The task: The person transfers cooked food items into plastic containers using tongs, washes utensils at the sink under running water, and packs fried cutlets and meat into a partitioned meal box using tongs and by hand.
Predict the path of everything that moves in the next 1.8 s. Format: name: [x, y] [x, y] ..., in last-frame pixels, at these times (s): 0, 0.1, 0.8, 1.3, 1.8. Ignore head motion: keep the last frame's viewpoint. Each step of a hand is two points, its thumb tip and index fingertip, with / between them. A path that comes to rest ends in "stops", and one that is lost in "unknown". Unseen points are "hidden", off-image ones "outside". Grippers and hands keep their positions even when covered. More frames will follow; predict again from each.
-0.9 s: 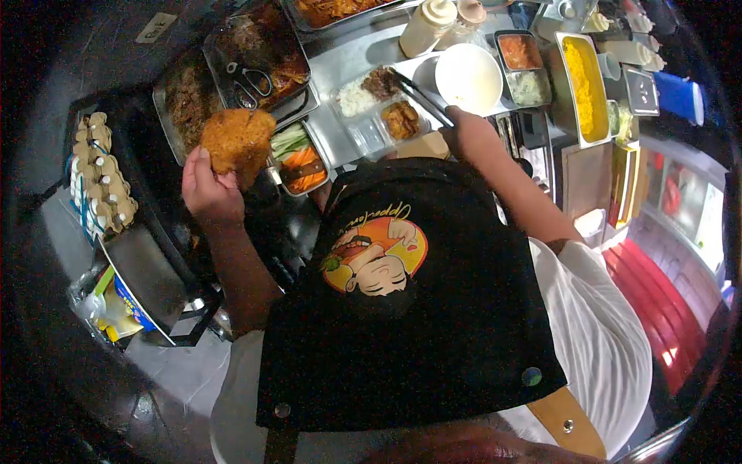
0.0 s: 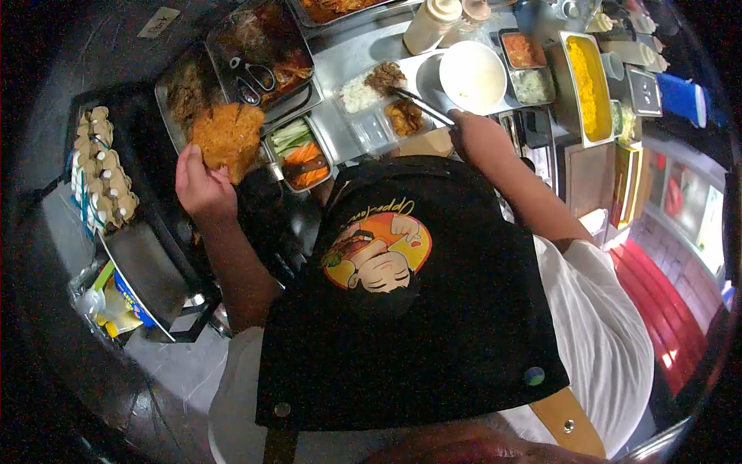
black-tipped metal tongs: [424, 107] [418, 109] [415, 96] [420, 86] [408, 82]
left hand: [220, 166]/[195, 144] [216, 158]/[193, 141] [211, 163]/[192, 145] [198, 149]/[201, 139] [198, 146]/[200, 134]
right hand: [456, 133]/[456, 120] [454, 132]/[452, 120] [456, 106]/[456, 103] [460, 98]/[453, 88] [450, 94]/[442, 83]

